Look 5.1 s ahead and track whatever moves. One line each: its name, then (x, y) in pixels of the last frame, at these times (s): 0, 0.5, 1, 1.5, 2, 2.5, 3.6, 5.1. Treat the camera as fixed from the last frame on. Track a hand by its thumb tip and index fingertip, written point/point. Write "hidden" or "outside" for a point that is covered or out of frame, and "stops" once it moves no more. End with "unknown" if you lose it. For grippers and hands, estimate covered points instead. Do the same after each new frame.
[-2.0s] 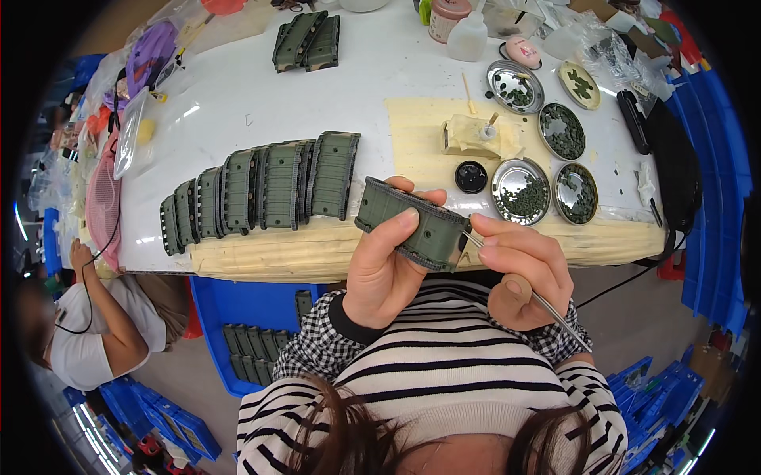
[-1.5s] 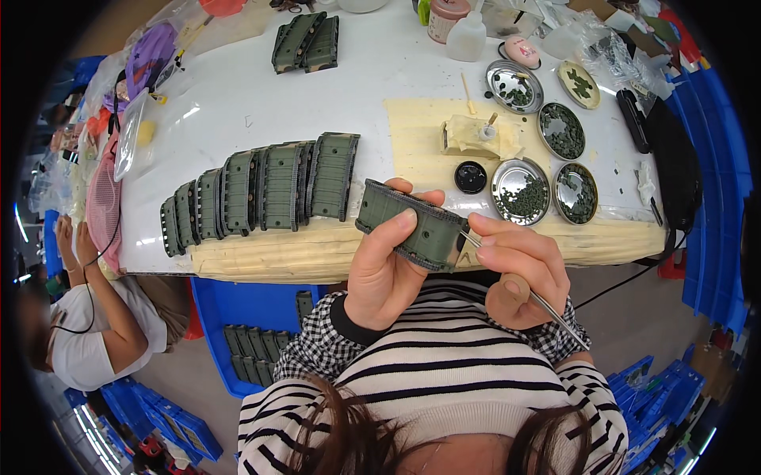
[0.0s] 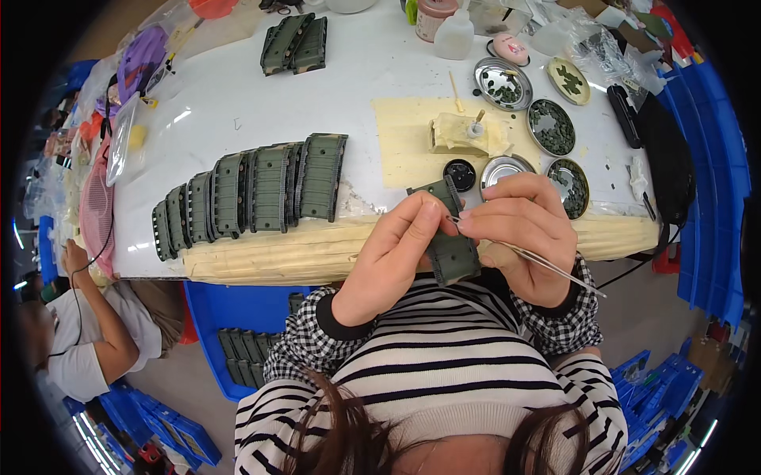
green camouflage model tank hull: (444, 232) (436, 229) (433, 226) (433, 221) (434, 220) (405, 206) (397, 194) (402, 195)
metal tweezers: (531, 258) (527, 253) (520, 246) (517, 235) (518, 223) (524, 199) (509, 266) (505, 275)
left hand: (432, 203)/(447, 229) (416, 201)/(440, 222) (415, 205)/(439, 219) (413, 203)/(440, 213) (417, 203)/(445, 211) (397, 210)/(380, 149) (380, 194)/(372, 145) (389, 196)/(375, 142)
right hand: (470, 261)/(470, 223) (465, 250)/(464, 222) (460, 238)/(456, 216) (467, 226)/(458, 211) (487, 207)/(463, 209) (486, 181)/(480, 176) (460, 255)/(447, 235) (455, 267)/(446, 239)

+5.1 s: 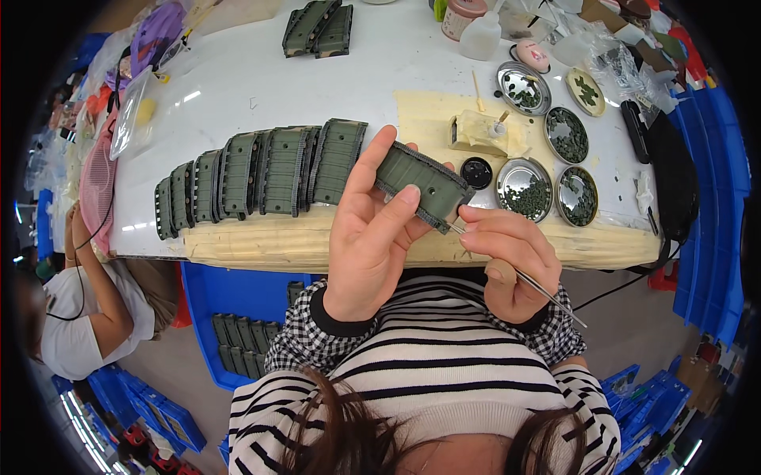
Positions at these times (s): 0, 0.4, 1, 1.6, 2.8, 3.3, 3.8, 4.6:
green camouflage model tank hull: (422, 186) (421, 179) (431, 149) (464, 202) (446, 221) (453, 221) (462, 228) (462, 240)
metal tweezers: (520, 274) (567, 244) (568, 254) (535, 248) (571, 136) (583, 238) (528, 274) (515, 290)
left hand: (410, 186)/(397, 132) (381, 156)/(382, 106) (381, 124)/(414, 105) (431, 195)/(384, 135) (455, 238)/(452, 193) (455, 241)/(451, 198) (467, 245)/(464, 208) (464, 256)/(466, 215)
right hand: (470, 263)/(465, 234) (582, 256)/(524, 217) (565, 252)/(528, 206) (451, 244)/(524, 218) (564, 137)/(569, 131) (551, 189)/(555, 174) (510, 213)/(513, 186) (502, 239)/(505, 213)

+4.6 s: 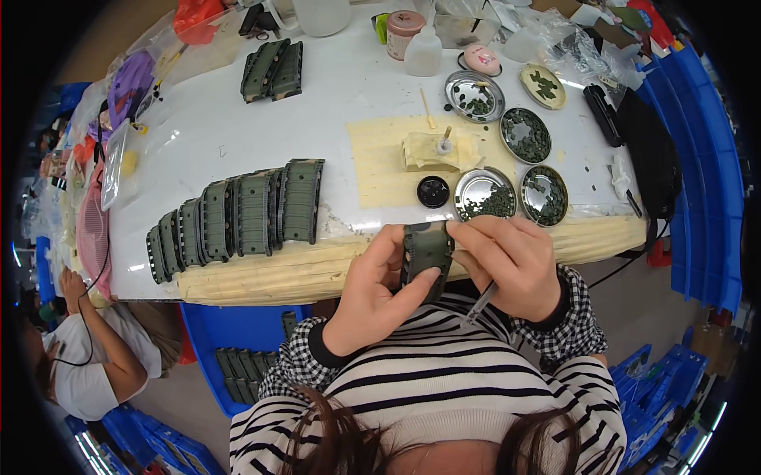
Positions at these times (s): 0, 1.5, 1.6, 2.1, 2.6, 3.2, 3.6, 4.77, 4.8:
green camouflage model tank hull: (426, 259) (408, 252) (409, 253) (415, 255) (408, 258) (415, 257) (420, 256) (400, 270) (400, 270)
metal tweezers: (482, 302) (479, 303) (471, 319) (491, 290) (465, 282) (470, 290) (467, 307) (529, 226) (528, 225)
thin wooden glue applicator stick: (447, 135) (447, 135) (447, 135) (447, 135) (447, 135) (447, 135) (447, 135) (439, 205) (439, 206)
left hand: (430, 273)/(427, 234) (407, 248)/(411, 256) (404, 248)/(405, 258) (418, 252)/(394, 191) (418, 263)/(405, 196) (421, 266)/(412, 198) (418, 270)/(418, 201) (376, 235)/(415, 200) (375, 235)/(414, 200)
right hand: (464, 253)/(461, 228) (428, 262)/(426, 244) (441, 268)/(429, 248) (449, 241)/(449, 223) (430, 230)/(429, 213) (433, 230)/(433, 216) (433, 247)/(428, 227) (467, 192)/(457, 180) (466, 192)/(455, 181)

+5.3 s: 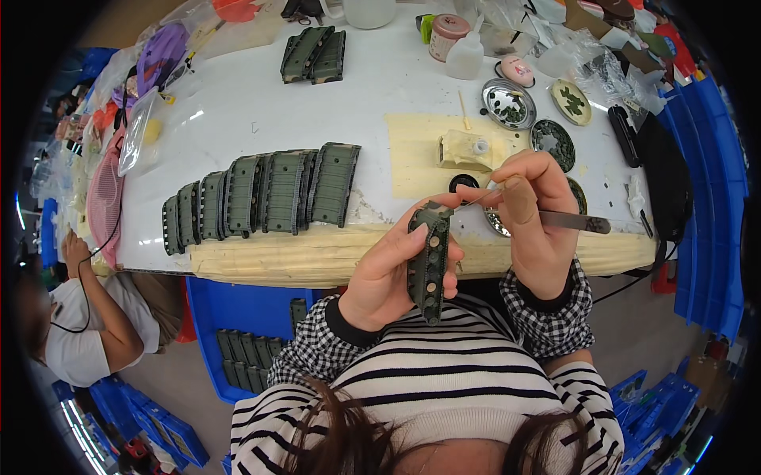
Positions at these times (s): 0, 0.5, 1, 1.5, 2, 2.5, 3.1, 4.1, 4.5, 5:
green camouflage model tank hull: (428, 260) (425, 227) (420, 247) (429, 227) (433, 237) (440, 237) (428, 243) hidden hidden hidden
metal tweezers: (559, 220) (558, 211) (541, 228) (554, 191) (541, 209) (524, 270) (519, 273) (563, 254) (588, 271) (576, 224)
green camouflage model tank hull: (309, 52) (309, 52) (309, 52) (309, 52) (309, 52) (309, 52) (309, 52) (309, 52) (309, 50) (273, 72)
thin wooden glue applicator stick: (480, 198) (506, 147) (469, 206) (499, 146) (484, 136) stops
left hand: (411, 219)/(448, 196) (424, 238)/(420, 176) (441, 257)/(448, 199) (429, 247)/(427, 191) (408, 247)/(429, 194) (409, 241)/(434, 197) (391, 215)/(441, 202) (222, 145)/(200, 136) (320, 47)/(300, 23) (283, 69)/(264, 36)
right hand: (511, 180)/(497, 170) (523, 150)/(527, 141) (485, 191)/(479, 184) (514, 141)/(517, 137) (505, 166)/(507, 135) (463, 246)/(475, 200) (458, 247)/(470, 199) (529, 221)/(523, 197) (642, 290)/(557, 233) (547, 214)/(546, 201)

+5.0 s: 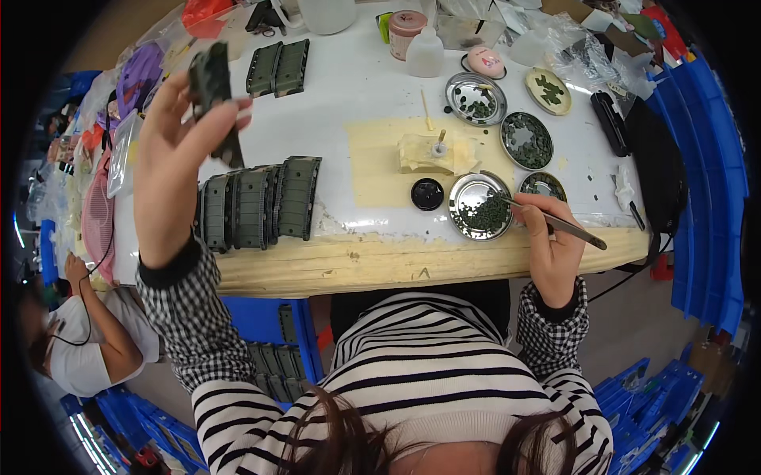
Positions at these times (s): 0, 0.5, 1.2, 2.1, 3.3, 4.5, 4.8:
metal tweezers: (554, 222) (540, 209) (511, 242) (495, 261) (491, 206) (483, 259) (480, 263)
green camouflage model tank hull: (215, 103) (355, 231) (414, 249) (416, 264) (354, 245) (350, 234) (349, 232)
left hand: (225, 97)/(212, 62) (348, 220)/(344, 181) (414, 235)/(422, 243) (399, 228)/(411, 254) (363, 251)/(358, 195) unknown
right hand: (522, 212)/(520, 199) (507, 194)/(508, 190) (470, 236)/(451, 234) (444, 267)/(436, 246) (448, 196)/(444, 193) (435, 255)/(419, 240) (432, 256)/(416, 241)

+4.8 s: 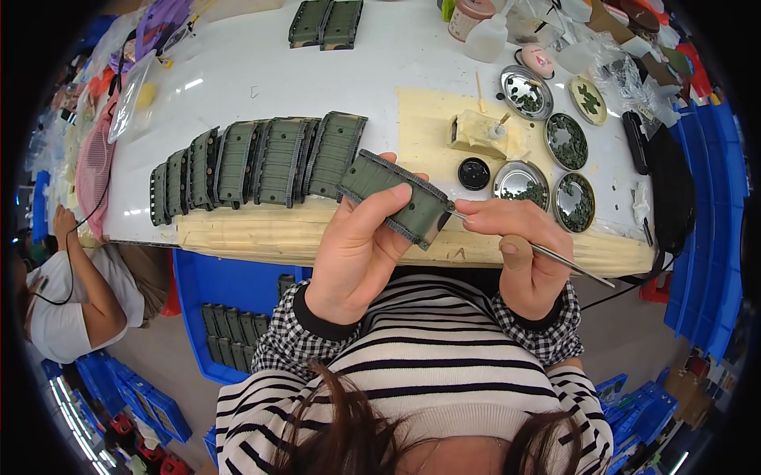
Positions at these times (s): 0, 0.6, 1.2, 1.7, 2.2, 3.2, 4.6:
metal tweezers: (534, 248) (531, 255) (528, 264) (534, 288) (535, 292) (539, 286) (575, 205)
green camouflage model tank hull: (396, 198) (397, 199) (402, 202) (410, 205) stops
left hand: (399, 190)/(391, 159) (401, 191)/(393, 160) (404, 194)/(399, 165) (411, 199)/(411, 162) (413, 202)/(413, 165) (409, 200)/(414, 167) (424, 204)/(415, 162)
right hand: (486, 235)/(473, 217) (479, 240)/(470, 221) (478, 249)/(474, 229) (477, 290)/(480, 250) (477, 293)/(480, 251) (479, 287)/(481, 252) (547, 189)/(545, 187)

